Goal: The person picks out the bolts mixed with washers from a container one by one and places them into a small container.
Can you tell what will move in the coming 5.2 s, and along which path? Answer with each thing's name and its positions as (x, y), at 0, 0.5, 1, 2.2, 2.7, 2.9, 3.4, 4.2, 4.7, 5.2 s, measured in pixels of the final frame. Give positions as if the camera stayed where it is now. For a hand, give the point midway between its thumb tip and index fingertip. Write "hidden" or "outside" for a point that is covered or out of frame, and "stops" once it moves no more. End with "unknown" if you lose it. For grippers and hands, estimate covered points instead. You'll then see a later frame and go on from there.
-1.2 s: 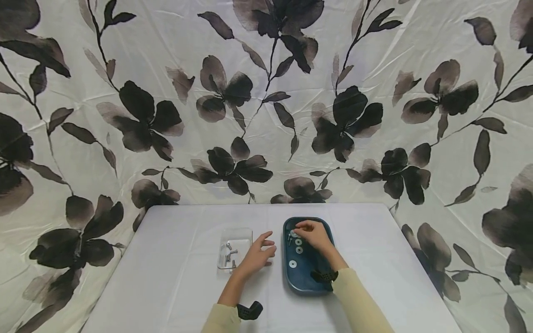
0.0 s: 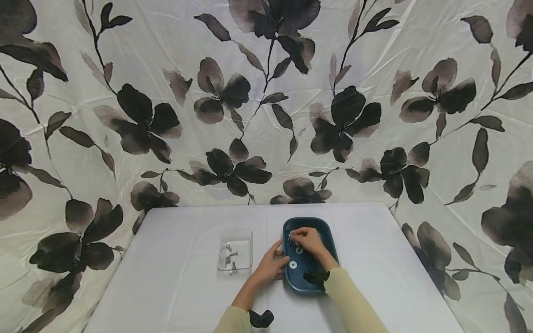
silver metal bolt: hidden hidden hidden (289, 245) (292, 241) (293, 247) (294, 244) (298, 233) (292, 225) (280, 222)
left hand: (277, 247) (278, 247) (277, 247) (278, 247) (278, 248) (277, 249) (276, 248) (270, 248) (225, 237) (212, 242)
right hand: (283, 234) (282, 238) (285, 238) (281, 246) (286, 246) (287, 246) (288, 245) (293, 233) (286, 226) (275, 224)

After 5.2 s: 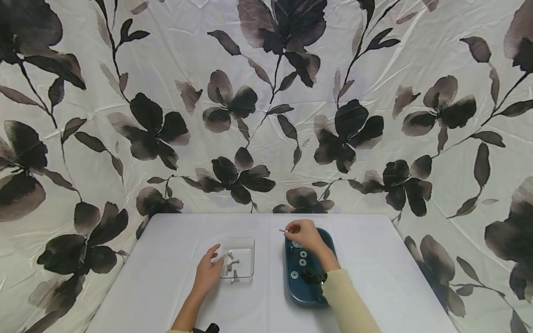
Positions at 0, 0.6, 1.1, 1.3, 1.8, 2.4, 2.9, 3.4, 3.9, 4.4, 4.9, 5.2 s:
silver metal bolt: (283, 230) (271, 233) (258, 238) (252, 240) (242, 245) (239, 249) (248, 264) stops
left hand: (214, 248) (215, 250) (216, 251) (216, 251) (216, 252) (216, 251) (216, 252) (215, 252) (213, 241) (235, 237) (255, 240) (261, 242)
right hand: (278, 232) (266, 234) (253, 239) (248, 241) (237, 247) (234, 249) (235, 248) (246, 239) (261, 233) (276, 233) (286, 236) (289, 239)

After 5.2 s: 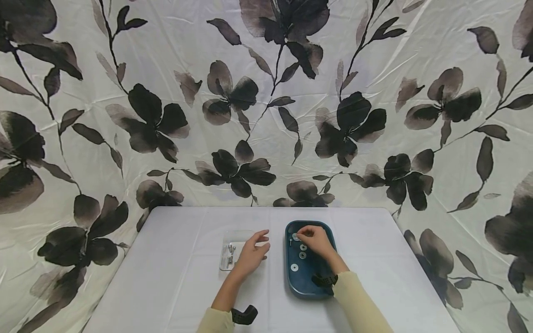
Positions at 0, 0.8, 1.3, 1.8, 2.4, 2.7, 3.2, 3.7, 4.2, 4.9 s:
silver metal bolt: (290, 242) (290, 242) (290, 242) (291, 242) (294, 244) (293, 243) (292, 241) (293, 236) (293, 237) (294, 231)
left hand: (262, 235) (275, 248) (279, 252) stops
right hand: (289, 233) (290, 237) (285, 238) (282, 240) (285, 243) (284, 242) (284, 239) (286, 238) (287, 238) (288, 232)

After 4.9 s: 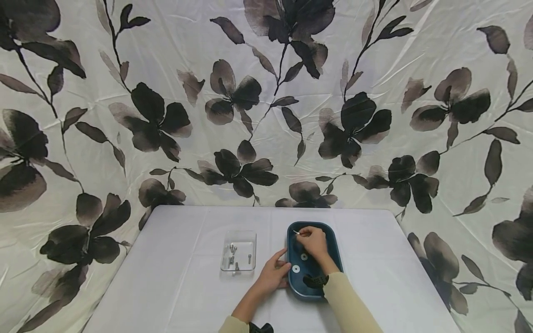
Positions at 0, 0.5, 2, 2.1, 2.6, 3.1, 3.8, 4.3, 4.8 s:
silver metal bolt: (297, 232) (294, 230) (269, 227) (266, 228) (257, 231) (251, 232) (243, 239) stops
left hand: (280, 255) (279, 250) (215, 239) (216, 240) (217, 242) stops
right hand: (290, 233) (287, 230) (263, 229) (262, 229) (251, 232) (246, 233) (238, 240) (233, 241) (231, 241)

